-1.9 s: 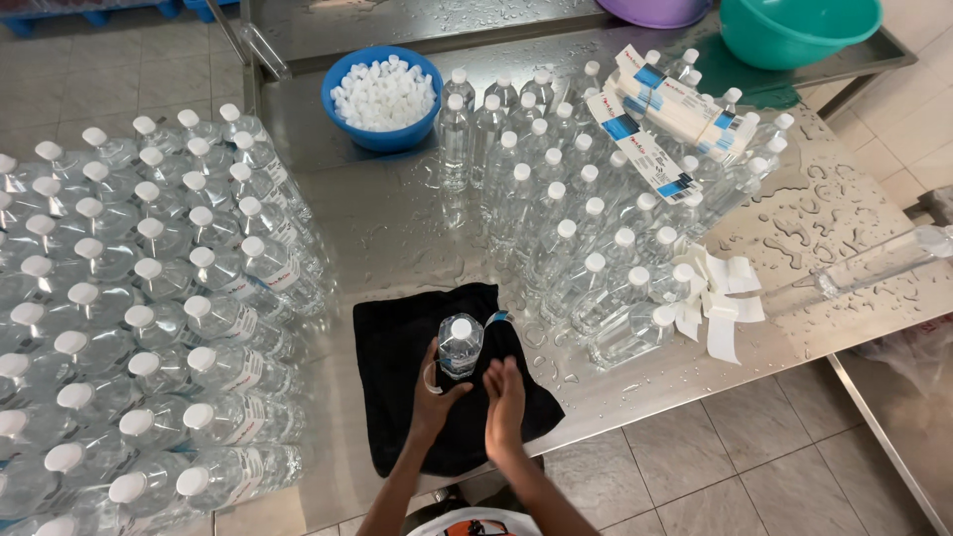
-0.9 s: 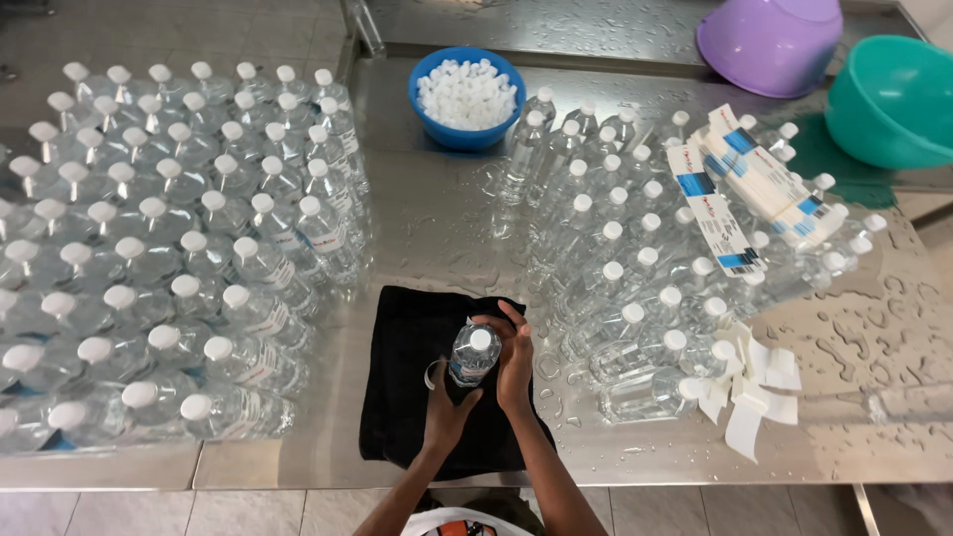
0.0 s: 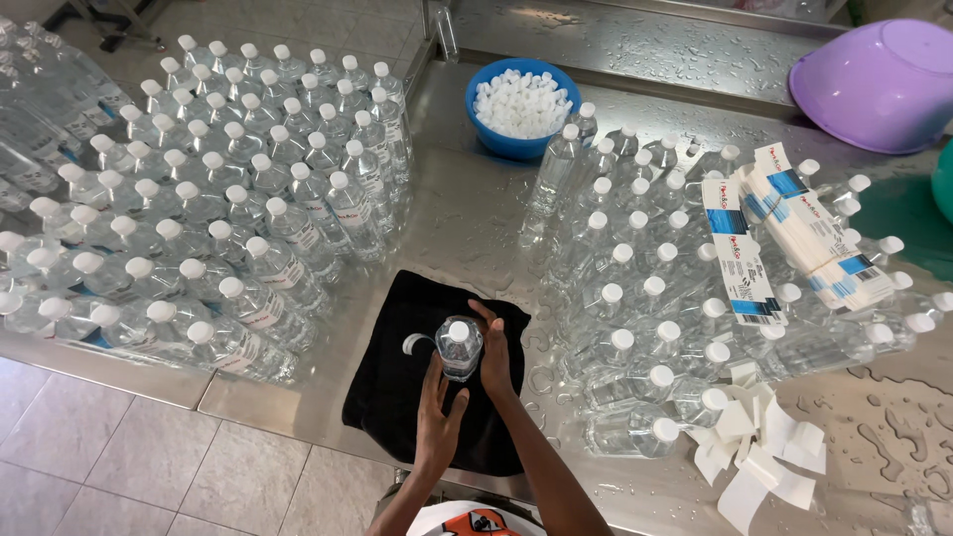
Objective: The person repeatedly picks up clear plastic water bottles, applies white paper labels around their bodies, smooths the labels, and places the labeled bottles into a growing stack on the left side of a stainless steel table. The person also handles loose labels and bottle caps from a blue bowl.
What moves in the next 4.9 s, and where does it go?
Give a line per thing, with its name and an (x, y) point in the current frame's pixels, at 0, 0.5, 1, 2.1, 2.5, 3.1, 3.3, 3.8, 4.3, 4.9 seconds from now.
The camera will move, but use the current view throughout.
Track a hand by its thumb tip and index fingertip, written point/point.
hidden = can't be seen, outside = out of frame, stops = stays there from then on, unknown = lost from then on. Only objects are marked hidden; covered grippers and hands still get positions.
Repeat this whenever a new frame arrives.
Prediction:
clear plastic water bottle: (459, 347) (460, 350) (460, 345) (463, 352) (455, 361) (418, 324) (365, 279) (338, 252) stops
left hand: (466, 399)/(438, 361) (447, 387)/(432, 352) (452, 374)/(431, 342) (438, 292)/(501, 308) (482, 277)/(546, 303) (361, 361)/(377, 358) (348, 406)/(365, 405) (334, 381)/(352, 372) (482, 405)/(517, 362) (568, 198)/(541, 126)
right hand: (500, 329)/(470, 311) (439, 383)/(485, 338) (425, 383)/(461, 343) (436, 375)/(475, 338) (435, 383)/(444, 360) (393, 348)/(413, 325) (340, 303)/(371, 267) (325, 283)/(369, 255) (511, 367)/(491, 333) (754, 367)/(742, 321)

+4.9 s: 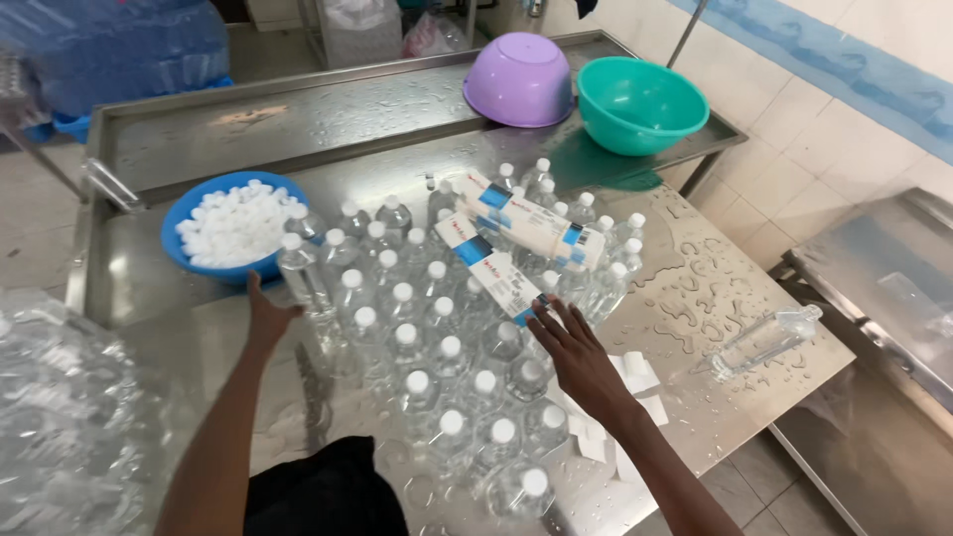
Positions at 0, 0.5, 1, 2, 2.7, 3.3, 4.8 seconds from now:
clear plastic water bottle: (305, 280) (290, 290) (229, 487) outside stops
white and blue bottle label: (488, 268) (491, 264) (487, 269) (318, 522) outside outside outside
left hand: (322, 301)/(244, 248) (316, 292)/(259, 268) (213, 475)/(221, 451) outside/(259, 503) outside outside outside
right hand: (560, 356)/(528, 327) (551, 325)/(542, 315) (546, 323)/(543, 311) (341, 527)/(342, 460) outside (500, 493)/(495, 487) outside

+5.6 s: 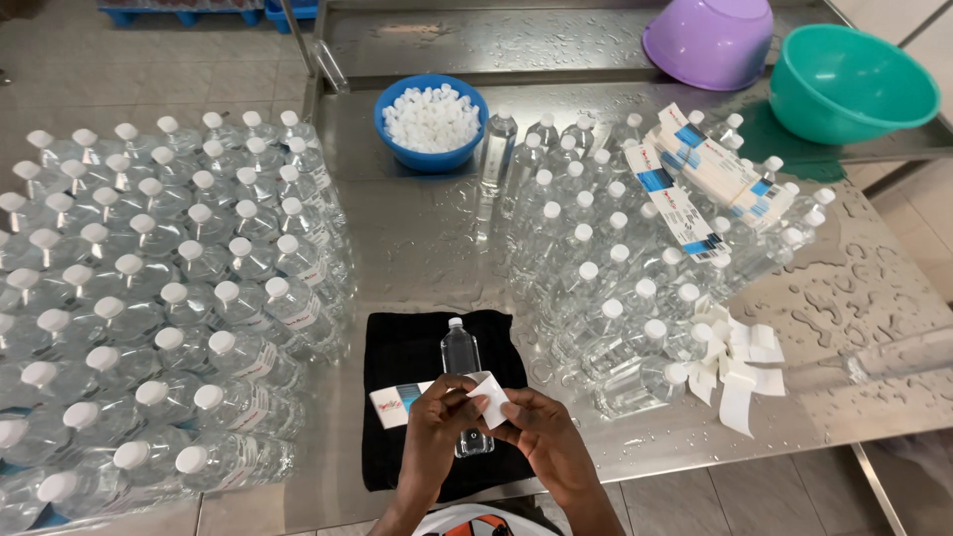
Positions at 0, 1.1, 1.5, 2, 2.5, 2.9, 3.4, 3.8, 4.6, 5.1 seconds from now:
white and blue bottle label: (444, 399) (542, 422) (553, 500) (525, 418) (509, 374) (494, 344) (479, 373) (463, 360) (463, 349) (463, 348)
white label backing strip: hidden (564, 374) (711, 403) (792, 332) (730, 352) stops
left hand: (486, 408)/(481, 400) (518, 429)/(519, 423) (484, 481)/(513, 484) (496, 417)/(493, 407) (492, 384)/(495, 378) (493, 421)/(523, 421) (437, 379)/(448, 379) (433, 365)/(433, 371) (431, 350)/(427, 359) (430, 349)/(426, 358)
right hand: (509, 416)/(495, 407) (587, 401)/(552, 393) (757, 359)/(741, 368) (796, 336)/(797, 342) (549, 410)/(545, 371) (529, 354)/(530, 337) (521, 367)/(515, 369) (500, 352)/(503, 358) (497, 342)/(497, 353) (496, 341)/(496, 352)

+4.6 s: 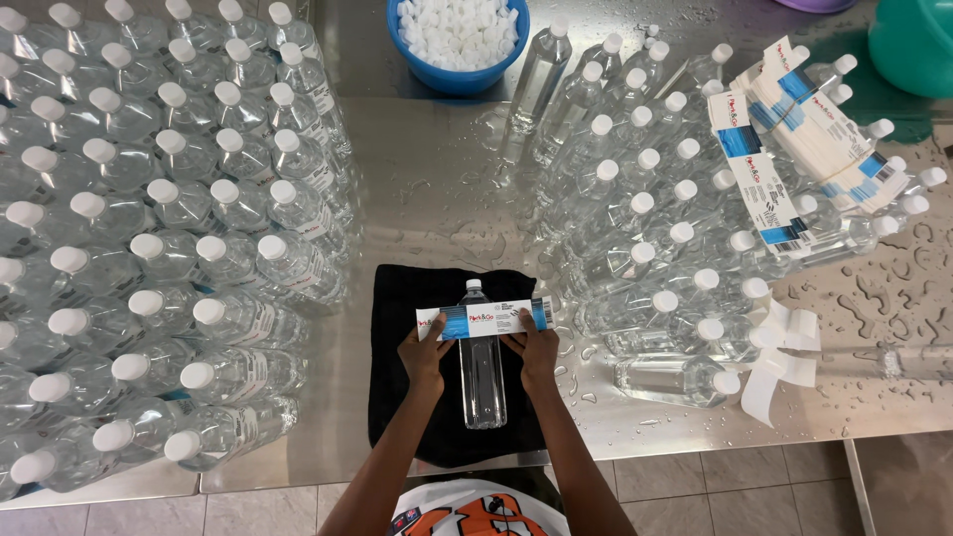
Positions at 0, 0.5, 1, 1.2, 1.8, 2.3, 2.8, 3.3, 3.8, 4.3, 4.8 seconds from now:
clear plastic water bottle: (479, 359) (479, 359) (479, 359) (481, 360) (487, 324) (486, 342) stops
white and blue bottle label: (484, 319) (485, 317) (481, 319) (482, 321) (492, 324) (476, 355) (474, 359) (471, 357) stops
left hand: (450, 320)/(443, 326) (449, 318)/(442, 325) (452, 317)/(444, 327) (457, 315)/(446, 326) (466, 302)/(467, 300) (460, 341)/(458, 322) (502, 385)/(466, 322) (506, 368)/(469, 324) (514, 369)/(472, 341) (514, 371)/(473, 344) (484, 384)/(451, 357)
right hand: (523, 315)/(520, 324) (522, 314)/(520, 323) (515, 315)/(514, 325) (511, 315)/(510, 330) (528, 291)/(527, 301) (520, 321)/(515, 308) (518, 392)/(534, 356) (541, 349)/(518, 308) (539, 321)/(491, 289) (541, 301)/(476, 288) (509, 332)/(494, 307)

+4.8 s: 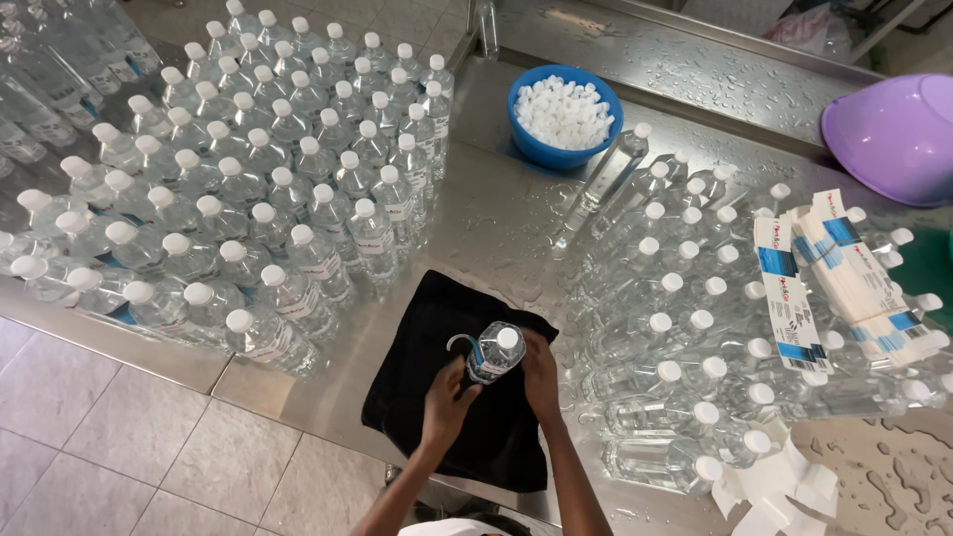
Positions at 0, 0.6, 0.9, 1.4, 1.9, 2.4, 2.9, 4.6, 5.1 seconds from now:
clear plastic water bottle: (496, 353) (499, 350) (500, 342) (503, 347) (499, 345) (464, 345) (345, 276) (363, 268) (363, 268)
white and blue bottle label: (478, 363) (487, 365) (486, 353) (494, 363) (489, 365) (458, 357) (350, 290) hidden hidden
left hand: (486, 392)/(466, 360) (495, 391)/(473, 347) (485, 375)/(478, 332) (488, 345)/(503, 326) (476, 326)/(508, 333) (392, 297)/(430, 295) (297, 411)/(314, 401) unknown
right hand: (523, 358)/(518, 332) (467, 373)/(494, 347) (468, 379)/(497, 354) (526, 434)/(558, 409) (487, 402)/(521, 381) (442, 370)/(464, 351) (325, 301)/(374, 274) (581, 203)/(596, 187) (611, 124)/(636, 115)

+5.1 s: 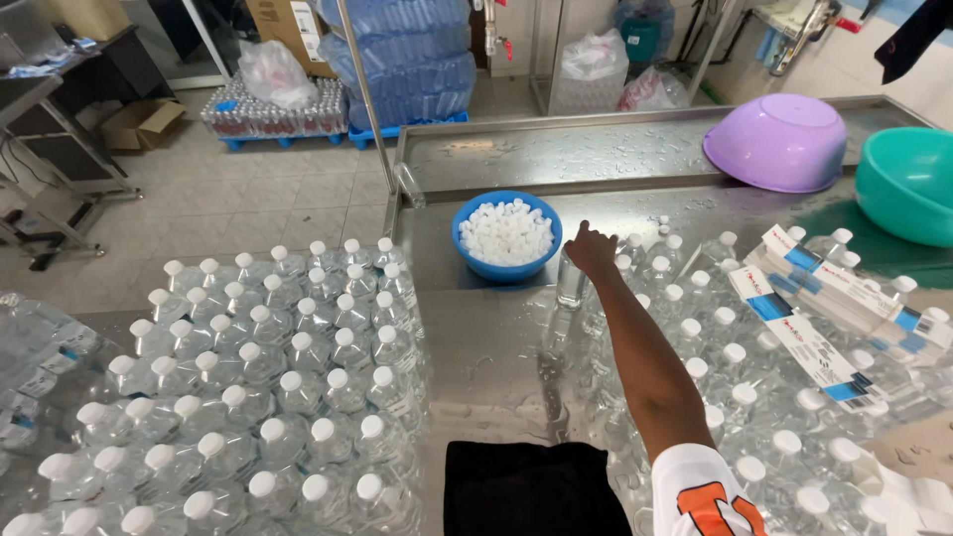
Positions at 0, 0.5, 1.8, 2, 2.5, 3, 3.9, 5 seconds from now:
clear plastic water bottle: (573, 274) (553, 369) outside outside outside outside stops
white and blue bottle label: (801, 337) (801, 337) (801, 337) (801, 337) (810, 345) (806, 479) outside outside
right hand: (563, 248)/(580, 232) (552, 357)/(567, 346) (689, 458)/(677, 433) (858, 441)/(840, 408) (880, 428)/(870, 419) (944, 487)/(900, 448) outside outside

